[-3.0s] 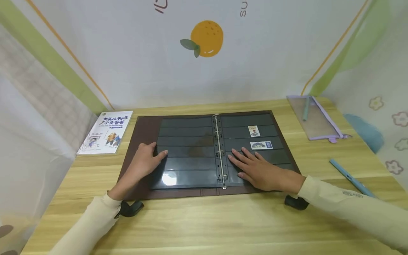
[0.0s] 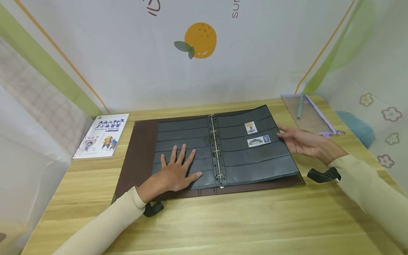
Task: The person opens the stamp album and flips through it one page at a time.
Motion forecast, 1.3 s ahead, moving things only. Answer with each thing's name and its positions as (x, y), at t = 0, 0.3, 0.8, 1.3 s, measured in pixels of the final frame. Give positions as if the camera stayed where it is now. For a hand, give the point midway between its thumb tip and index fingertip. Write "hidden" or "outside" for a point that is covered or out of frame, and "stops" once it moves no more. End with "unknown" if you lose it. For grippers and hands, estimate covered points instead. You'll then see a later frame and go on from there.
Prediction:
black album page with two white stamps: (251, 146) (250, 142) (249, 135) hidden
right hand: (277, 128) (279, 123) (274, 110) unknown

